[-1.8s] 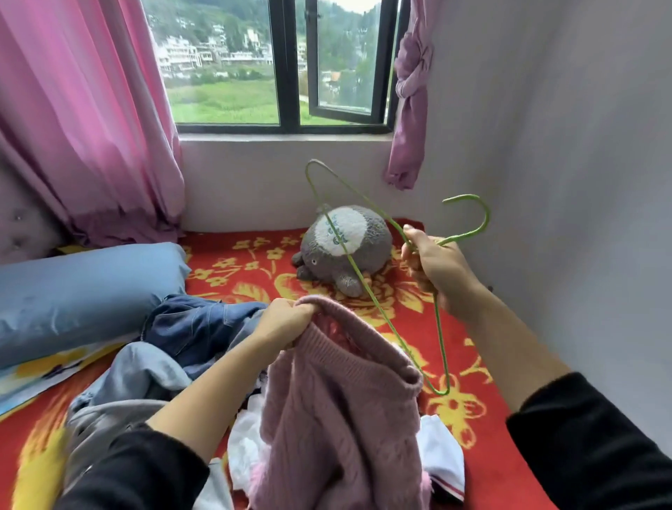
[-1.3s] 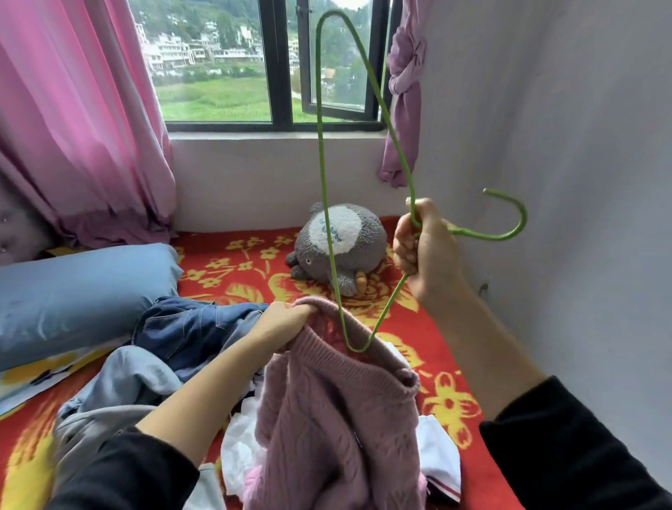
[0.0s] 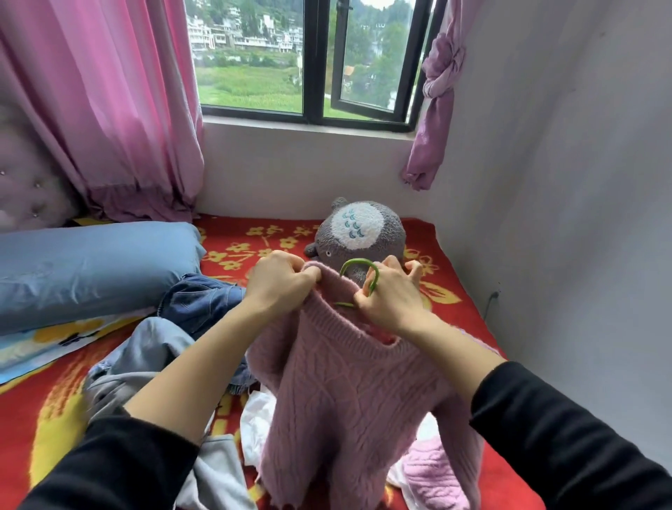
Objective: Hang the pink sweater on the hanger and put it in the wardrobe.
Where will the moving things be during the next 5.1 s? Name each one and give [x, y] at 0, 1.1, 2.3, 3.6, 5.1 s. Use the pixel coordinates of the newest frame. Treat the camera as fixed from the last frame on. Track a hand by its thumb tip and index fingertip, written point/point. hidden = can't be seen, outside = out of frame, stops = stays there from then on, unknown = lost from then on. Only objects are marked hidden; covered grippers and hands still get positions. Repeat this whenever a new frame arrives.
pink knit sweater: [352, 394] outside hidden hidden hidden
green wire hanger: [362, 300] [386, 299] hidden hidden hidden
left hand: [315, 269]/[303, 293] [136, 326]/[168, 322] unknown
right hand: [357, 284]/[364, 288] [345, 260]/[390, 304] unknown

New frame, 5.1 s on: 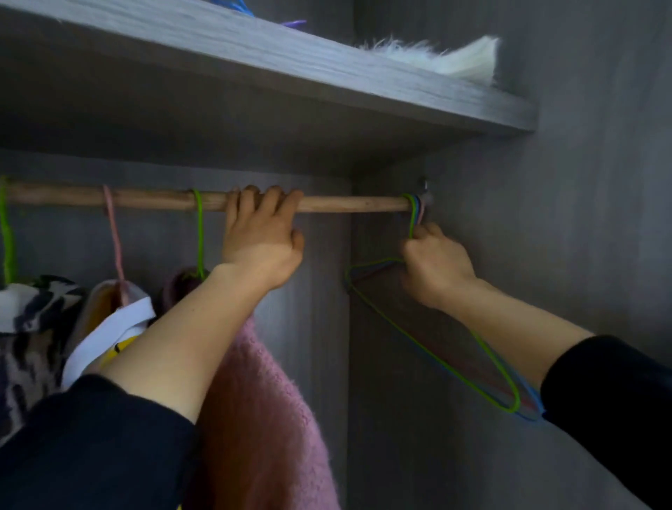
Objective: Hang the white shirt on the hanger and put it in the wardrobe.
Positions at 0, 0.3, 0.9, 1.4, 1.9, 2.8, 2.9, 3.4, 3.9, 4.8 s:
green wire hanger: [430, 310] [433, 312] [391, 311] [486, 404] hidden hidden hidden hidden hidden hidden
left hand: [298, 229]/[296, 186] [294, 234]/[295, 187] [298, 241]/[296, 189] [366, 278]/[348, 227] outside unknown
right hand: [405, 268]/[407, 247] [419, 272]/[411, 249] [363, 250]/[373, 268] [458, 335]/[479, 367] unknown

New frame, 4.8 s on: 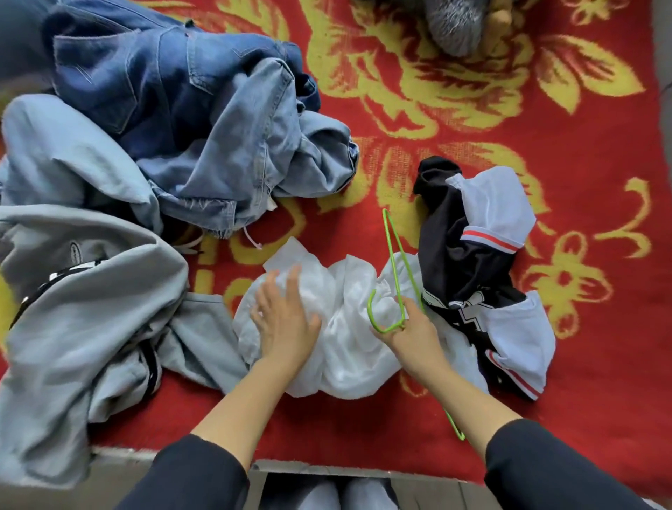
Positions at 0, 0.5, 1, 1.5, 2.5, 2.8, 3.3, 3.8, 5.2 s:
green wire hanger: [410, 310] [387, 312] [421, 333] [444, 371] [631, 496] hidden hidden hidden hidden
white shirt: [336, 326] [332, 331] [340, 333] [358, 358] [450, 404] [519, 359] hidden [255, 341] [282, 458]
left hand: [315, 314]/[296, 273] [357, 404]/[369, 399] [291, 342]/[279, 325] [283, 358]/[291, 413] [390, 369]/[370, 385] outside/[248, 166] unknown
right hand: [373, 324]/[383, 300] [355, 335]/[365, 347] [409, 334]/[408, 334] [434, 321]/[440, 359] outside/[571, 481] unknown

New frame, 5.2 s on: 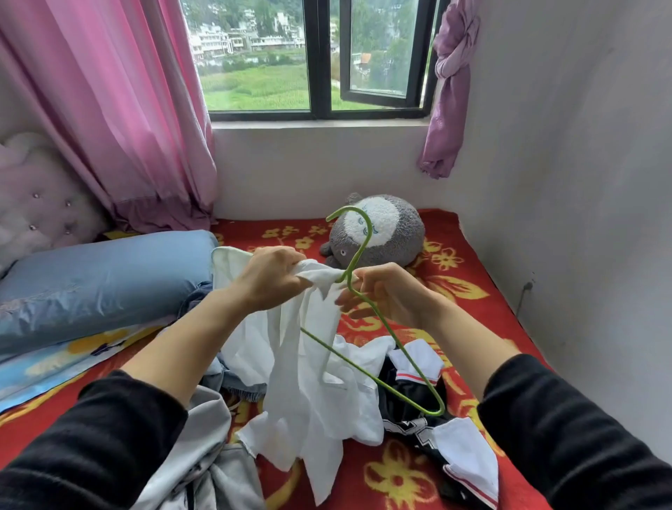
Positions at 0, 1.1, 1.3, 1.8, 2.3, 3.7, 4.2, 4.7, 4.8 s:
green wire hanger: [341, 315] [313, 292] [312, 281] [299, 279] [238, 232] hidden hidden hidden hidden
white shirt: [304, 363] [307, 351] [304, 351] [285, 350] [277, 349] hidden hidden hidden hidden
left hand: [312, 276]/[293, 283] [275, 257]/[253, 272] [268, 261]/[259, 271] [253, 256]/[247, 264] [160, 189]/[181, 218] unknown
right hand: [356, 296]/[341, 296] [415, 280]/[423, 296] [408, 276]/[422, 290] [328, 248]/[314, 250] [306, 169]/[307, 176] unknown

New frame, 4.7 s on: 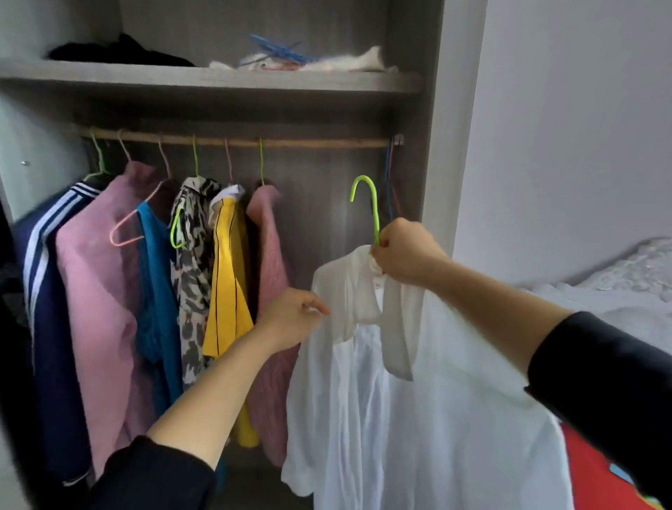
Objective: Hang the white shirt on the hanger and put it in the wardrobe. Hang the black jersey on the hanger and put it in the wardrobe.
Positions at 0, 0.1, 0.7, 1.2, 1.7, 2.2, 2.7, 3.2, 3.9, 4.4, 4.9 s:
green wire hanger: [376, 252] [358, 244] [305, 169] [291, 168] [283, 175] [283, 175] [283, 175] [283, 175] hidden hidden hidden
white shirt: [410, 394] [396, 376] [329, 255] [321, 244] [312, 244] [312, 244] [312, 244] [312, 244] hidden hidden hidden
blue wire hanger: [390, 195] [390, 195] [390, 195] [390, 195] [388, 214] [393, 213] [359, 210] [386, 264] hidden hidden hidden
left hand: [318, 311]/[332, 312] [306, 283]/[320, 284] [288, 186]/[281, 151] [283, 163]/[278, 131] [285, 149]/[277, 140] [286, 151]/[276, 139] [289, 152]/[279, 137] [309, 184]/[302, 160] outside unknown
right hand: [379, 247]/[384, 255] [365, 245]/[368, 249] [322, 176]/[326, 177] [304, 175]/[312, 172] [356, 170]/[364, 165] [374, 173]/[385, 169] [346, 169]/[347, 180] [359, 207]/[369, 230] unknown

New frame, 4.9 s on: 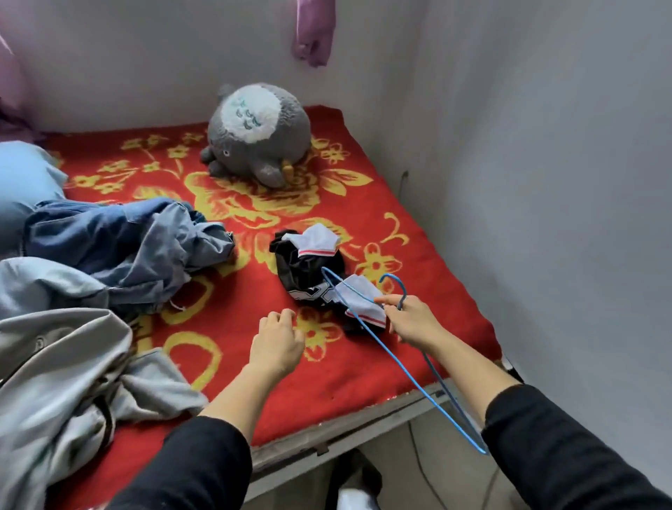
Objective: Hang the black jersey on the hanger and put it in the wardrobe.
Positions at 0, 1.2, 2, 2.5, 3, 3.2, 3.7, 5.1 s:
blue wire hanger: [404, 352] [402, 291] [407, 195] [408, 182] [390, 128] [391, 121] [398, 187] [452, 170]
black jersey with white sleeves: [323, 276] [341, 257] [378, 213] [341, 179] [349, 172] [359, 171] [331, 198] [353, 189]
left hand: [293, 328]/[291, 316] [360, 304]/[355, 306] [353, 167]/[354, 167] [359, 36]/[356, 39] [313, 85]/[313, 97] [351, 132]/[350, 128] [366, 83]/[364, 86] [257, 78]/[269, 73]
right hand: [390, 309]/[371, 300] [392, 264]/[392, 266] [385, 155]/[398, 166] [373, 136]/[387, 140] [368, 28]/[395, 38] [374, 17]/[396, 27] [363, 139]/[364, 123] [433, 105]/[453, 115]

